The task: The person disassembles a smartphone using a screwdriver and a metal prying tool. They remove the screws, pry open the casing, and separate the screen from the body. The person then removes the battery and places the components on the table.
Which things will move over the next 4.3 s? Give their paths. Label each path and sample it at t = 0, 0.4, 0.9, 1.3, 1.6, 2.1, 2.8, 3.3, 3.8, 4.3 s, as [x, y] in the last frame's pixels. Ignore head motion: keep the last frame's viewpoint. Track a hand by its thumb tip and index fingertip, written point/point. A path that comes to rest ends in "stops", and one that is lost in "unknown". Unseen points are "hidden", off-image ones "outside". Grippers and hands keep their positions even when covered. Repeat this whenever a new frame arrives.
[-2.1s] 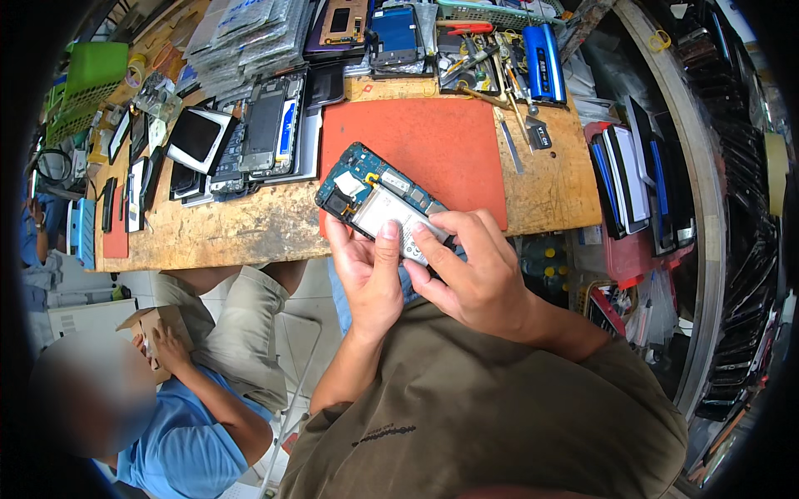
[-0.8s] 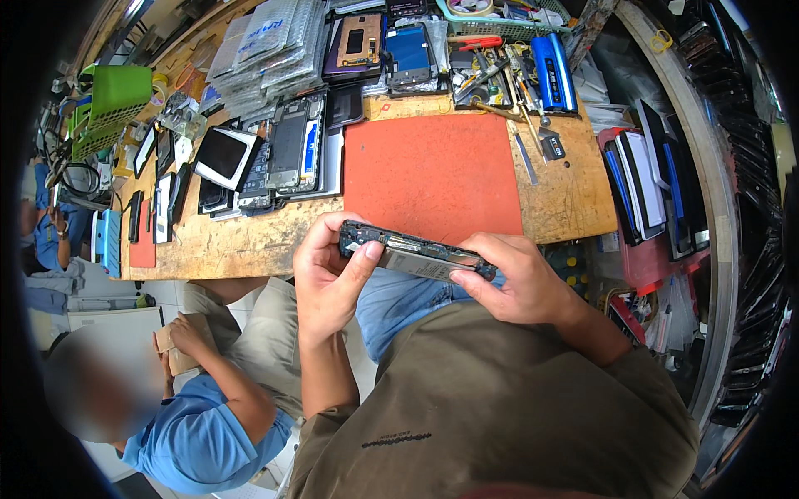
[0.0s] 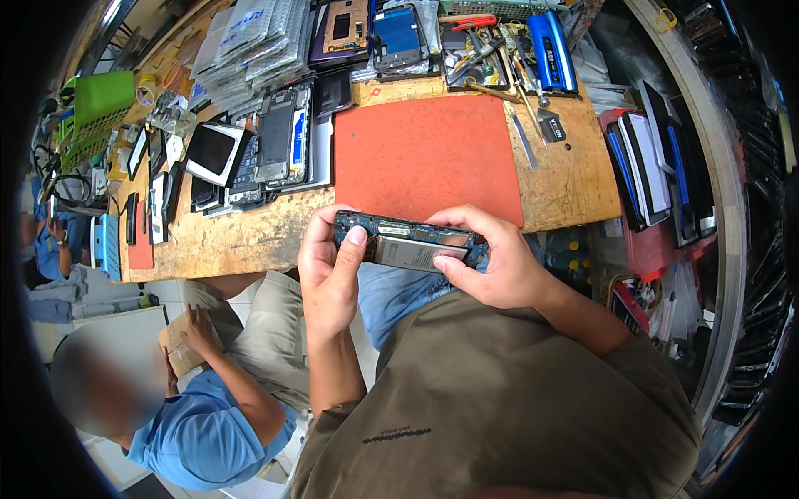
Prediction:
opened smartphone body with battery and circuit board: [409, 245] [413, 244] [413, 246] [415, 247] [417, 245] [407, 236] [419, 174] [442, 183] [453, 173] [460, 164]
roll of yellowish packing tape: hidden hidden hidden hidden hidden hidden hidden hidden [237, 106] [177, 269]
left hand: [355, 228]/[353, 211] [358, 226]/[355, 207] [369, 230]/[360, 211] [376, 232]/[360, 212] [382, 233]/[362, 212] [368, 228]/[354, 205] [381, 166]/[375, 151] [418, 173]/[411, 161] [433, 162]/[416, 148] [433, 152]/[406, 140]
right hand: [439, 263]/[430, 229] [442, 263]/[429, 224] [439, 261]/[430, 222] [443, 263]/[436, 214] [447, 264]/[440, 210] [439, 253]/[434, 206] [530, 164]/[562, 146] unknown

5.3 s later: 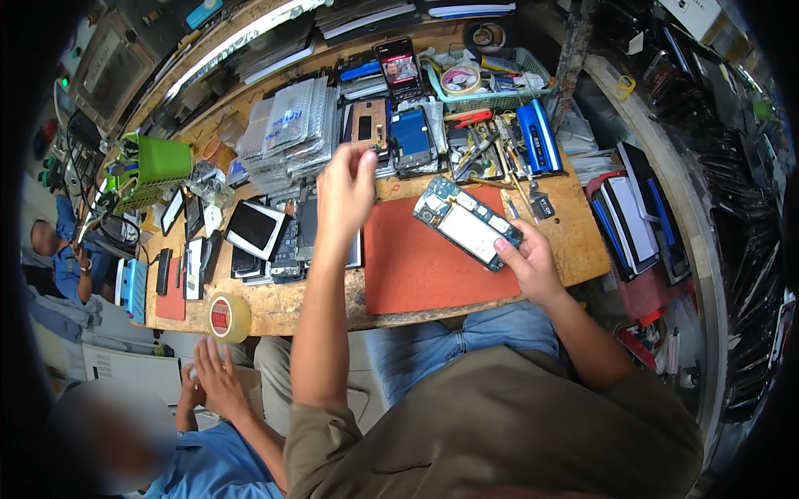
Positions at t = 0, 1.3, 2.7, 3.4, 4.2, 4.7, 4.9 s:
opened smartphone body with battery and circuit board: [467, 223] [458, 242] [472, 217] [448, 277] [446, 291] stops
purple phone housing frame: hidden hidden [451, 268] [422, 274] stops
left hand: [375, 157]/[370, 156] [386, 119]/[371, 118] [425, 303]/[412, 283] [368, 290]/[341, 264] [396, 287]/[357, 258] stops
right hand: [494, 244]/[490, 234] [481, 259]/[482, 249] [508, 250]/[495, 223] [463, 309]/[460, 293] [469, 312]/[462, 294] stops

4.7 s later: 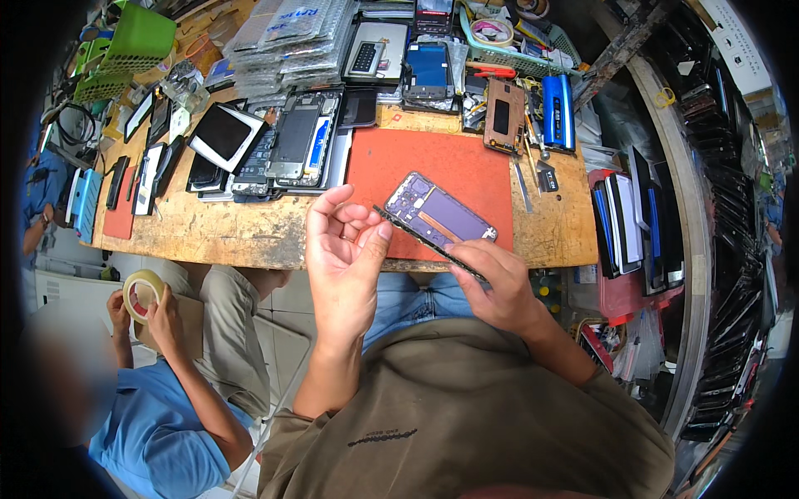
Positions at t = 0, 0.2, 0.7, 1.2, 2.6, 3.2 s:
opened smartphone body with battery and circuit board: [431, 246] [430, 246] [442, 220] [467, 202] [383, 155] [412, 154]
purple phone housing frame: [439, 212] [439, 212] [439, 212] [439, 212] [493, 236] [453, 230]
left hand: [388, 230]/[347, 185] [386, 229]/[345, 184] [415, 247]/[360, 215] [278, 260]/[244, 248] [348, 155]/[327, 127] [391, 218]/[387, 202]
right hand: [456, 270]/[451, 249] [455, 273]/[451, 250] [454, 260]/[455, 242] [474, 238]/[470, 223] [494, 287]/[503, 241] [470, 274]/[487, 235]

